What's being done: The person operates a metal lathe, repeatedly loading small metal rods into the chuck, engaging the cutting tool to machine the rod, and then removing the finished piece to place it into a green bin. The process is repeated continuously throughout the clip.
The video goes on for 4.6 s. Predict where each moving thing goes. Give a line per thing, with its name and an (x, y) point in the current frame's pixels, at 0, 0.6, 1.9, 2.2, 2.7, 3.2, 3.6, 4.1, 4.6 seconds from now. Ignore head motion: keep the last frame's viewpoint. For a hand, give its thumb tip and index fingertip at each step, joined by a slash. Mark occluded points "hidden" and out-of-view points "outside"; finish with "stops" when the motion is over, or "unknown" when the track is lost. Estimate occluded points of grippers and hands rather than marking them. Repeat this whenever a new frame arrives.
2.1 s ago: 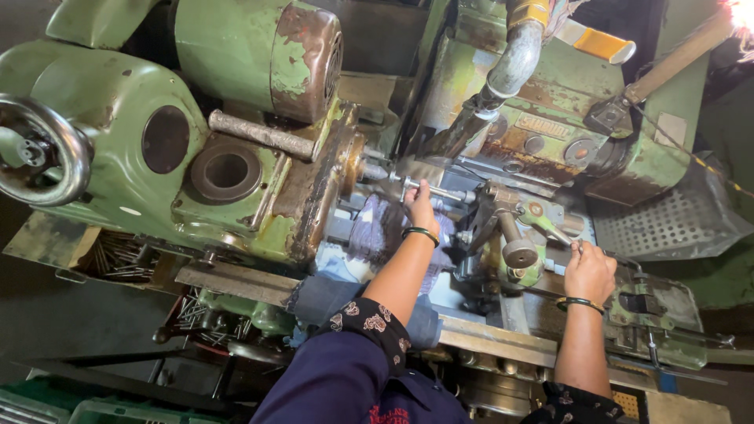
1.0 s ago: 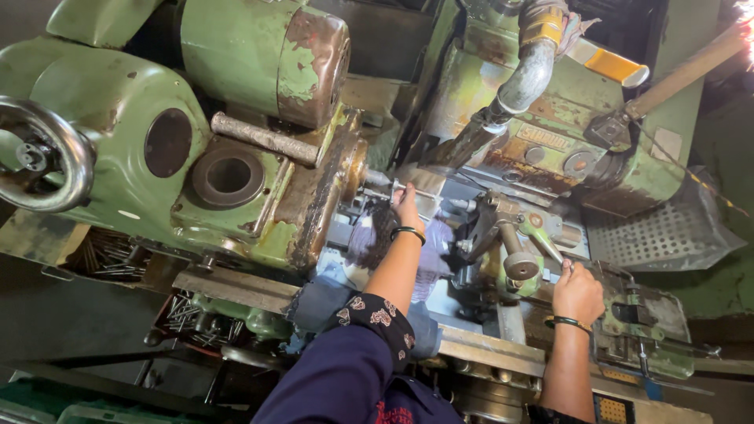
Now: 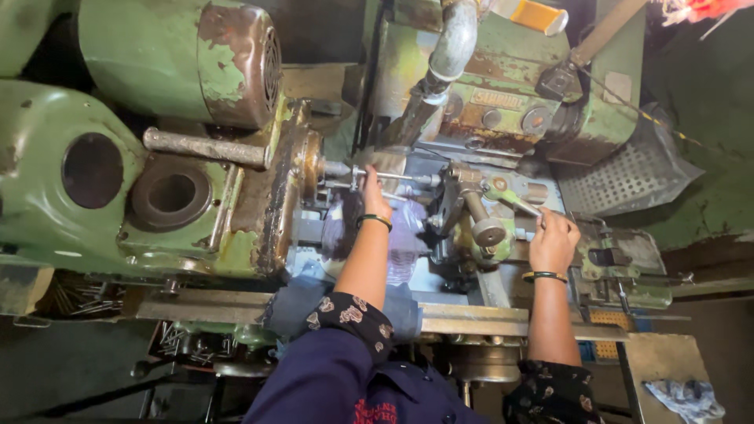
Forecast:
tailstock lever with black knob: (518, 204) (527, 219) stops
steel rod: (392, 197) (393, 209) (349, 393) (330, 412) outside outside (262, 420) (210, 395) hidden
small metal drive dog clamp: hidden hidden (348, 380) (332, 400) outside outside (271, 399) (311, 408) (293, 405)
left hand: (370, 163)/(373, 166) (380, 185)/(372, 177) (367, 383)/(349, 382) (349, 404)/(331, 404) outside (219, 417)/(226, 423) outside/(272, 420) (207, 405)/(209, 386) outside
right hand: (542, 219)/(543, 209) (590, 351)/(584, 334) (386, 353)/(371, 358) (363, 367)/(355, 389) (309, 407)/outside outside (298, 392)/(299, 387) (330, 415)/(331, 412) (311, 406)/(314, 402)

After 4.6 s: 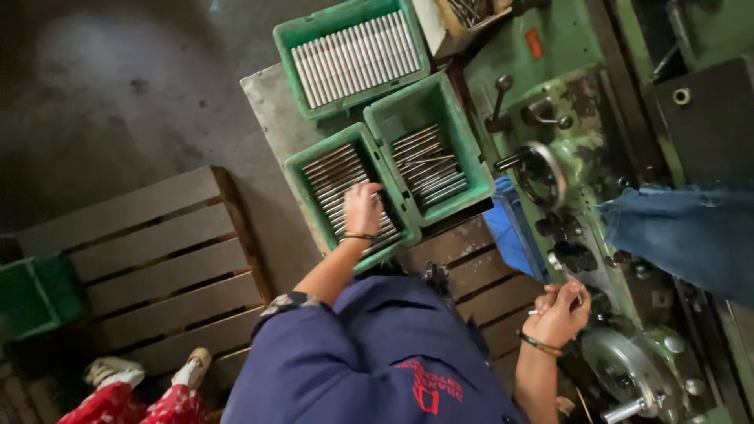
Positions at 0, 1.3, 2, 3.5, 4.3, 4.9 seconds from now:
steel rod: (368, 197) (397, 146) (633, 339) (676, 393) (673, 378) (563, 291)
small metal drive dog clamp: (555, 263) (573, 262) (645, 334) (673, 384) (688, 380) (560, 259)
left hand: (378, 199)/(380, 188) (409, 154)/(412, 139) (666, 314)/(669, 335) (695, 405)/(671, 394) (707, 407)/(690, 388) (570, 283)/(569, 266)
right hand: (575, 283)/(571, 281) (600, 289)/(591, 279) (651, 360)/(650, 353) outside outside/(720, 423) outside

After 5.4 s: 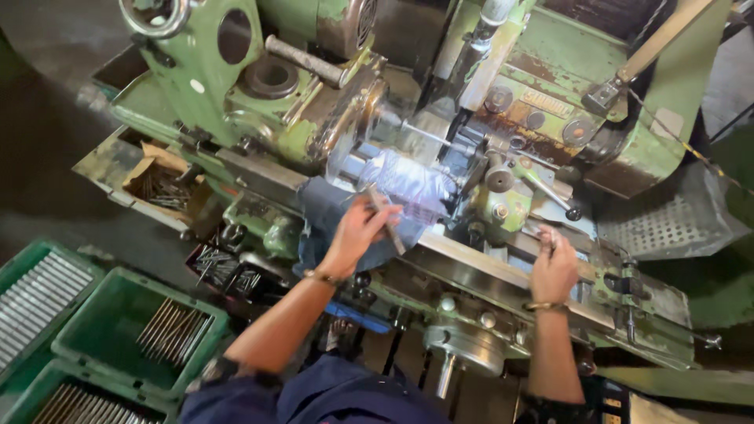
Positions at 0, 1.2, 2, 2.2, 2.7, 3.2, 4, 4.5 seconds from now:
tailstock lever with black knob: (544, 191) (525, 188) (523, 184) (523, 186) (517, 191) (513, 182) (526, 177) (522, 162)
steel rod: (430, 135) (430, 154) (431, 157) (432, 158) (429, 146) (418, 169) (418, 170) (422, 175)
steel rod: (386, 220) hidden hidden hidden hidden (412, 127) (424, 126) (425, 129)
small metal drive dog clamp: (371, 192) hidden hidden hidden hidden (391, 121) stops
left hand: (384, 212)/(385, 202) (422, 148)/(425, 152) (422, 150)/(423, 155) (421, 151)/(422, 155) (422, 142)/(423, 146) (413, 143)/(413, 148) (412, 146)/(414, 148) (419, 143)/(419, 145)
right hand: (544, 236)/(541, 232) (548, 212)/(554, 214) (547, 209)/(553, 214) (547, 210)/(552, 216) (539, 216)/(543, 224) (538, 214)/(542, 225) (547, 212)/(550, 213) (601, 253)/(600, 243)

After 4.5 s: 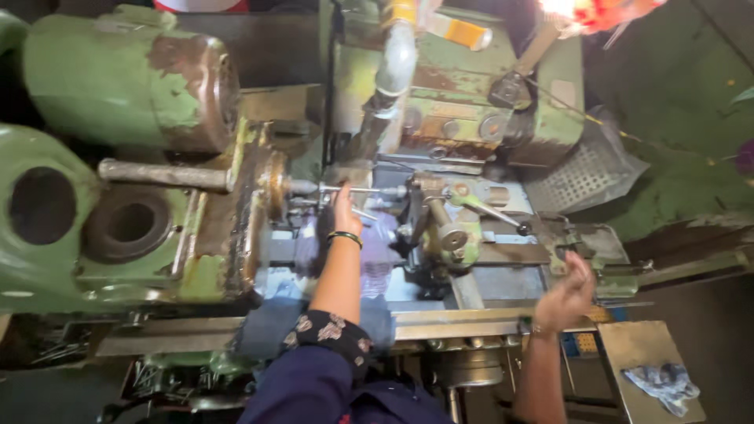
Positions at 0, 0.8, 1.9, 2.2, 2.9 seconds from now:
steel rod: (363, 214) (359, 363) outside outside outside
small metal drive dog clamp: hidden (334, 336) outside outside outside
left hand: (346, 178)/(346, 176) (364, 336)/(334, 301) outside outside outside
right hand: (580, 271)/(573, 257) (495, 327)/(499, 313) (265, 420)/outside outside outside

